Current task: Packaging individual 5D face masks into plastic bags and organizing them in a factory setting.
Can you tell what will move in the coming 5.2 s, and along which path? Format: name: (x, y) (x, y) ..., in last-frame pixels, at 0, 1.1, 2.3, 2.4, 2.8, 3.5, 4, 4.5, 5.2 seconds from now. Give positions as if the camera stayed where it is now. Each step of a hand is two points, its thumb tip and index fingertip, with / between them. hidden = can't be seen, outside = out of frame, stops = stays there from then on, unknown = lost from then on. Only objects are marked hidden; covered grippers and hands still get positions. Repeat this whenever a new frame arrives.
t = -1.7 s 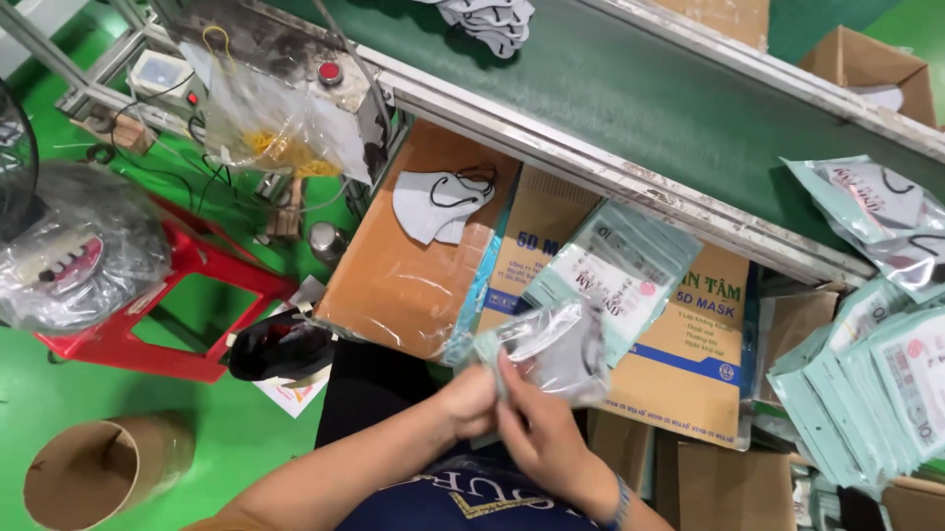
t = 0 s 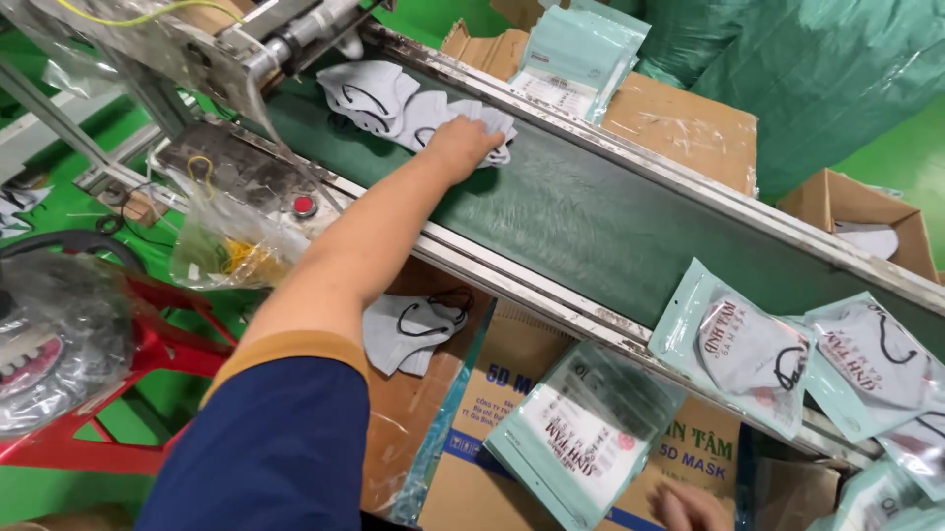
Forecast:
mint-green mask bag: (579, 440) (579, 440) (579, 440) (579, 440) (619, 437) (622, 439) (581, 465) outside outside
bunch of grey masks: (461, 130) (399, 468) (459, 479) (494, 475) (416, 447) outside (500, 528) (502, 511) hidden
left hand: (484, 154)/(501, 142) (399, 498)/(405, 414) (431, 493)/(443, 417) outside/(452, 415) (390, 463)/(414, 435) outside/(547, 523) (478, 484)/(501, 463) (507, 474)/(526, 453) outside
right hand: (659, 491)/(663, 480) (415, 484)/(436, 436) (443, 475)/(444, 446) (445, 487)/(453, 453) (566, 482)/(565, 460) (573, 474)/(582, 445) (583, 478)/(564, 461) (508, 499)/(527, 452) outside

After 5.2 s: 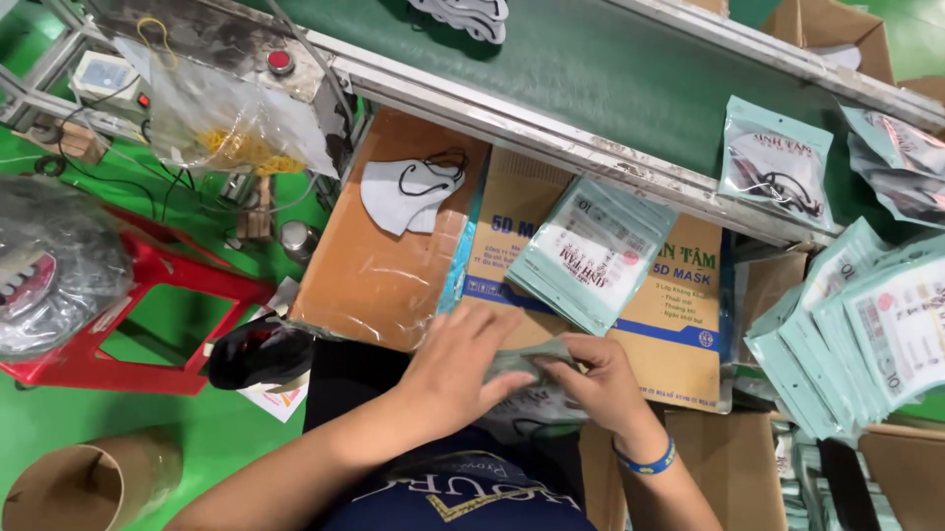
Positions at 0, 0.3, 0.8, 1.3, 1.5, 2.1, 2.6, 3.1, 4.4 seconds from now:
mint-green mask bag: (532, 391) (625, 388) (713, 232) (753, 162) stops
bunch of grey masks: (461, 15) (461, 15) (461, 15) (459, 39) (542, 51) (487, 290) (433, 307) (460, 311) (543, 383)
left hand: (515, 375)/(510, 347) (549, 378)/(536, 367) (648, 124)/(668, 43) (473, 57)/(499, 54) (526, 79)/outside (465, 345)/(487, 289) (432, 317)/(428, 268) (446, 323)/(447, 280) (541, 382)/(556, 358)
right hand: (545, 368)/(539, 363) (581, 377)/(575, 370) unknown

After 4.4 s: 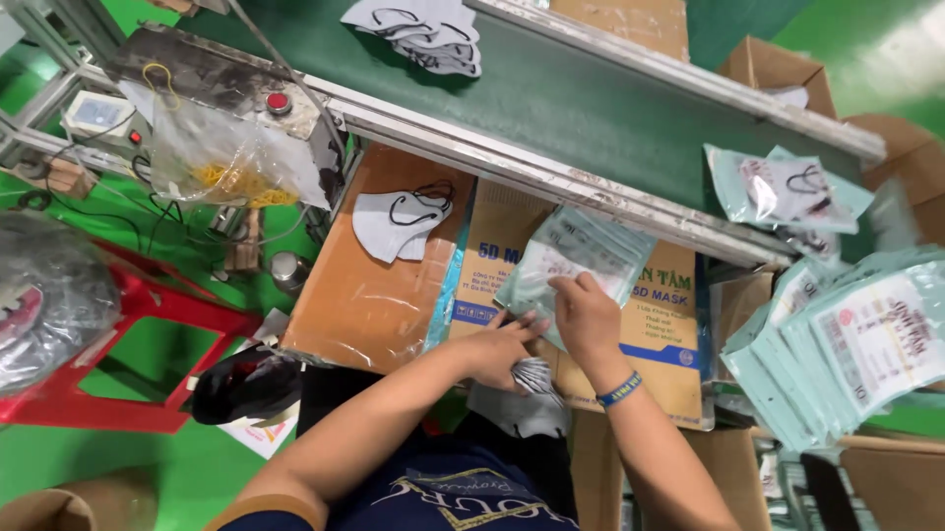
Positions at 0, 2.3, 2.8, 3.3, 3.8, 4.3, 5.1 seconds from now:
mint-green mask bag: (573, 277) (659, 167) stops
mint-green mask bag: hidden (555, 254) (555, 254) (555, 254) (555, 254) (555, 254) (518, 278)
stack of empty mint-green bags: (582, 268) (582, 268) (582, 268) (582, 268) (582, 268) (582, 268) (539, 256)
bunch of grey masks: (421, 32) outside outside (472, 289) (405, 310) (401, 310) (428, 336)
left hand: (523, 396)/(536, 372) (466, 24)/(435, 3) (474, 64)/(485, 3) (450, 330)/(473, 217) (393, 313)/(399, 282) (402, 320)/(399, 272) (397, 351)/(418, 322)

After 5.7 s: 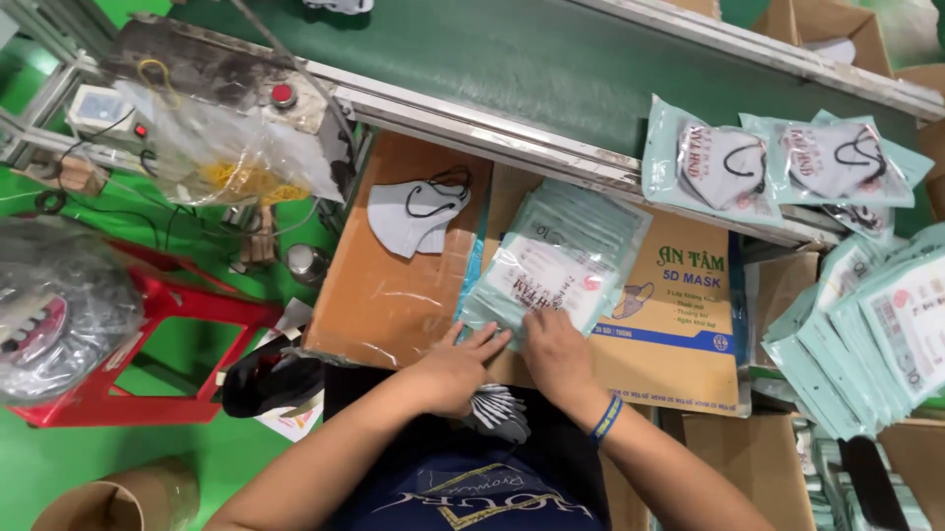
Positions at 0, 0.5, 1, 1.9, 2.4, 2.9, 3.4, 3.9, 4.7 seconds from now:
mint-green mask bag: (539, 288) (527, 294) (558, 315) (582, 440) (674, 245) (744, 96) stops
bunch of grey masks: (499, 412) (482, 353) (526, 308) hidden hidden hidden hidden hidden hidden
bunch of grey masks: (340, 4) (340, 4) (340, 4) (340, 4) (340, 4) (421, 18) (533, 256) (409, 324) (449, 334)
left hand: (461, 411)/(490, 390) (457, 358)/(485, 336) (501, 324)/(514, 313) (511, 412)/(521, 396) (535, 63)/(559, 15) (455, 57)/(466, 40) (492, 277)/(465, 185) (422, 341)/(415, 273) (431, 365)/(434, 320)
right hand: (530, 337)/(530, 315) (549, 320)/(531, 304) (505, 353)/(511, 311) (558, 409)/(557, 403) unknown

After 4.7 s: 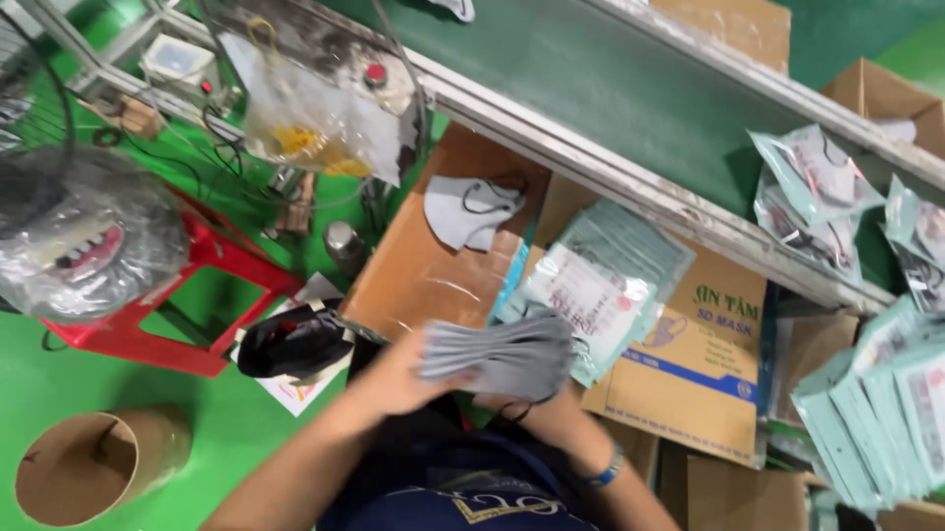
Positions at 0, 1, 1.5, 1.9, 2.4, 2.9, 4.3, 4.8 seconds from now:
mint-green mask bag: (579, 302) (577, 320) (605, 344) (583, 400) (536, 434) (556, 445) (897, 239) (897, 239)
mint-green mask bag: hidden hidden hidden (581, 317) (581, 317) (581, 317) (590, 359) (581, 319)
bunch of grey masks: (499, 355) (514, 376) (546, 335) hidden hidden hidden hidden hidden
bunch of grey masks: (455, 7) (455, 7) (455, 7) (455, 7) (455, 7) (455, 7) (455, 7) (532, 64)
left hand: (459, 383)/(469, 339) (499, 376)/(519, 361) (535, 338)/(538, 320) (513, 417)/(524, 412) (527, 462)/(530, 442) (522, 429)/(537, 412) (543, 353)/(548, 337) (505, 112)/(542, 46)
right hand: (500, 383)/(503, 358) (577, 350)/(563, 338) (522, 368)/(542, 322) (527, 422)/(544, 367) (550, 438)/(542, 411) (575, 436)/(567, 424) unknown

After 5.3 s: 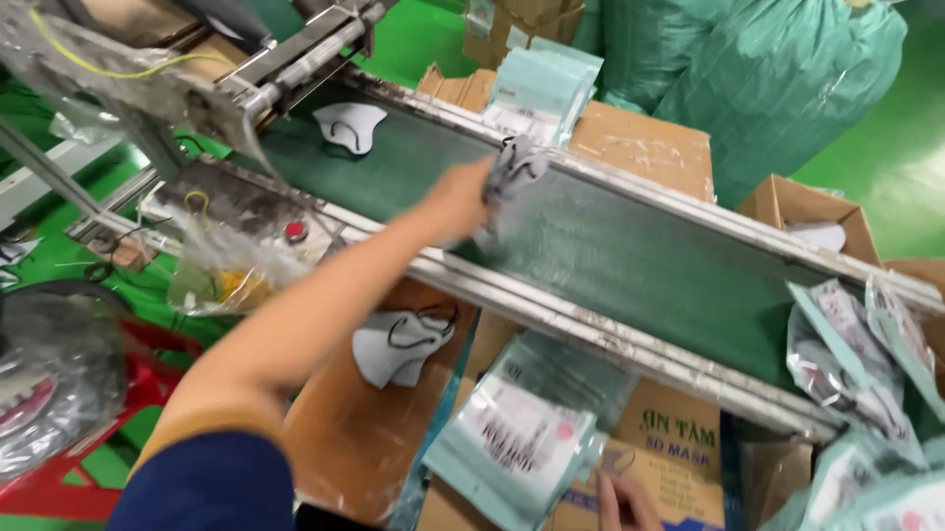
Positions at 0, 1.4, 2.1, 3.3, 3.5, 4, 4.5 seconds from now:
mint-green mask bag: (514, 440) (514, 440) (514, 440) (523, 410) (525, 412) (517, 425) (510, 457)
bunch of grey masks: (512, 180) (376, 457) (390, 446) outside outside outside (445, 456)
left hand: (494, 206)/(505, 166) (367, 472)/(362, 408) (377, 466)/(376, 415) outside/(474, 507) outside/(475, 518) (442, 529)/(479, 513) (449, 443)/(454, 425)
right hand: (591, 519)/(617, 495) (425, 456)/(419, 427) (407, 470)/(396, 446) (507, 467)/(513, 447) (516, 458)/(518, 433) (518, 443)/(501, 432) (433, 482)/(446, 426)

